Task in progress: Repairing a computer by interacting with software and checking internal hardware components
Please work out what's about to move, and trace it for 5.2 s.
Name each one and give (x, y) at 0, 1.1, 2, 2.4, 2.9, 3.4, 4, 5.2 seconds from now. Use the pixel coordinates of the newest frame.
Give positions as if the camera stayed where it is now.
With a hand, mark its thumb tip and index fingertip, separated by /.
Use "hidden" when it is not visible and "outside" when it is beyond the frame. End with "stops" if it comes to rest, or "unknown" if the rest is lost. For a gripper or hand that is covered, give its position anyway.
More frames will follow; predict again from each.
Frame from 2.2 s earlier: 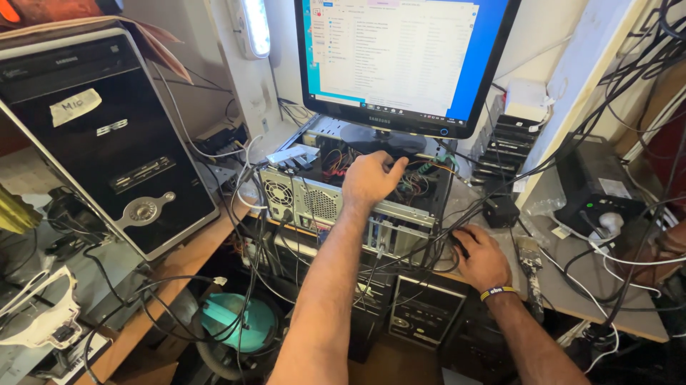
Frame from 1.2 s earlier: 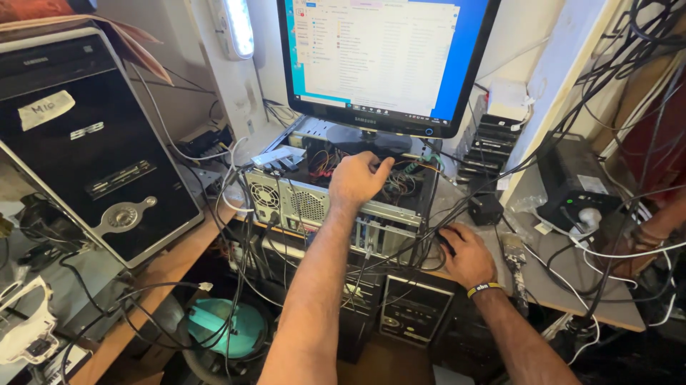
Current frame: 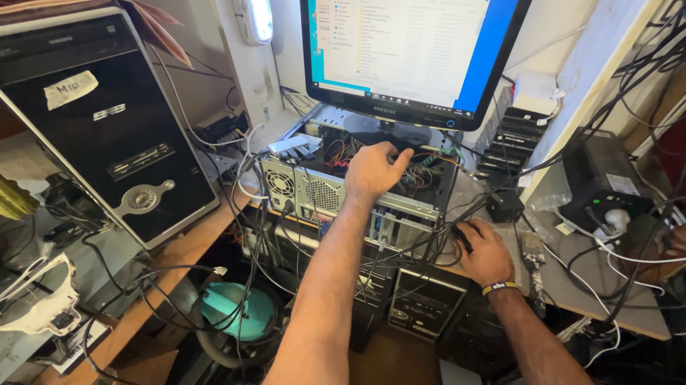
right hand: (457, 242)/(459, 222) (453, 246)/(452, 230) (455, 244)/(457, 225) (455, 243)/(455, 225) (453, 244)/(453, 225) (451, 244)/(452, 225) (450, 243)/(452, 226) (463, 251)/(462, 237)

